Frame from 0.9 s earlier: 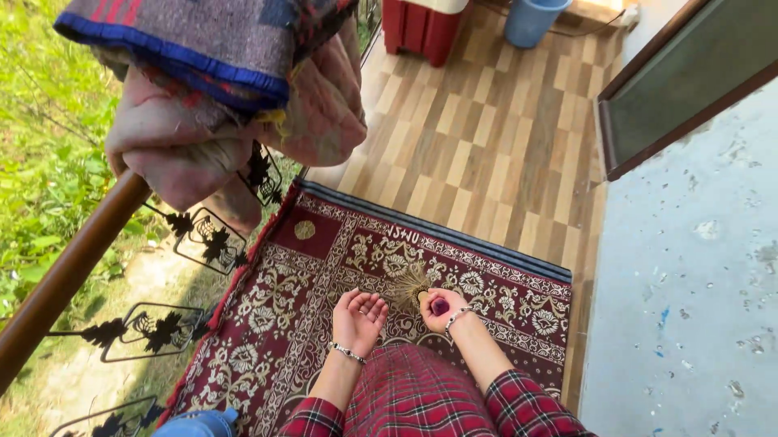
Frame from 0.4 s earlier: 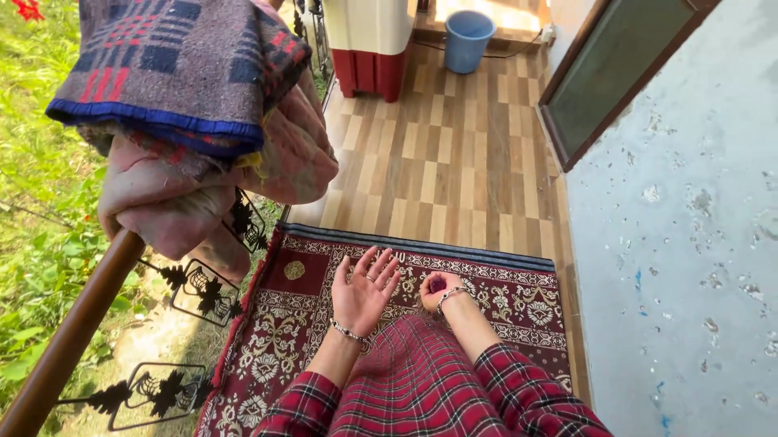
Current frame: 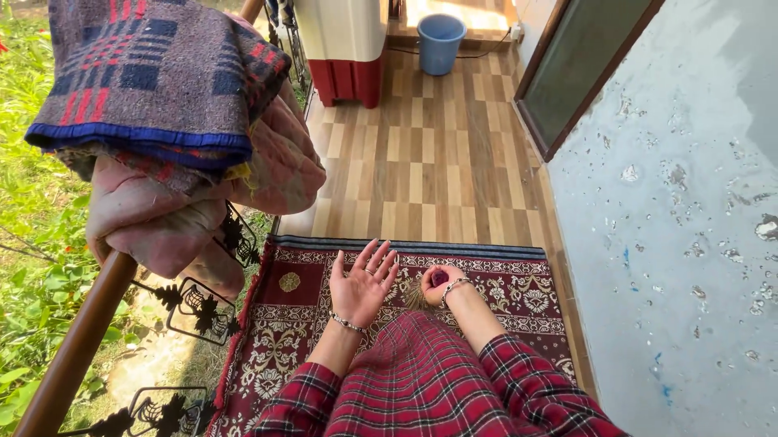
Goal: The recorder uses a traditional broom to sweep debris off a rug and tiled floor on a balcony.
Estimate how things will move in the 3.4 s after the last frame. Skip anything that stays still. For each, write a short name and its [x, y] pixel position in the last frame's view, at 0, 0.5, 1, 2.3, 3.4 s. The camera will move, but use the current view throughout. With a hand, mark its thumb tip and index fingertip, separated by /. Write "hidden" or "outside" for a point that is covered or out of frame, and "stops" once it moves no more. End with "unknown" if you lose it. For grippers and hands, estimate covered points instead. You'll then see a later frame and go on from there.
straw broom with maroon handle: [429, 285] [427, 290] [422, 291] [501, 304] [478, 314]
left hand: [340, 251]/[376, 240] [335, 253]/[371, 242] [331, 254]/[364, 244] [377, 216]/[412, 210] [380, 263]/[401, 263]
right hand: [434, 264]/[435, 266] [429, 274]/[430, 276] [425, 272]/[427, 274] [513, 284]/[512, 286] [490, 295]/[489, 297]

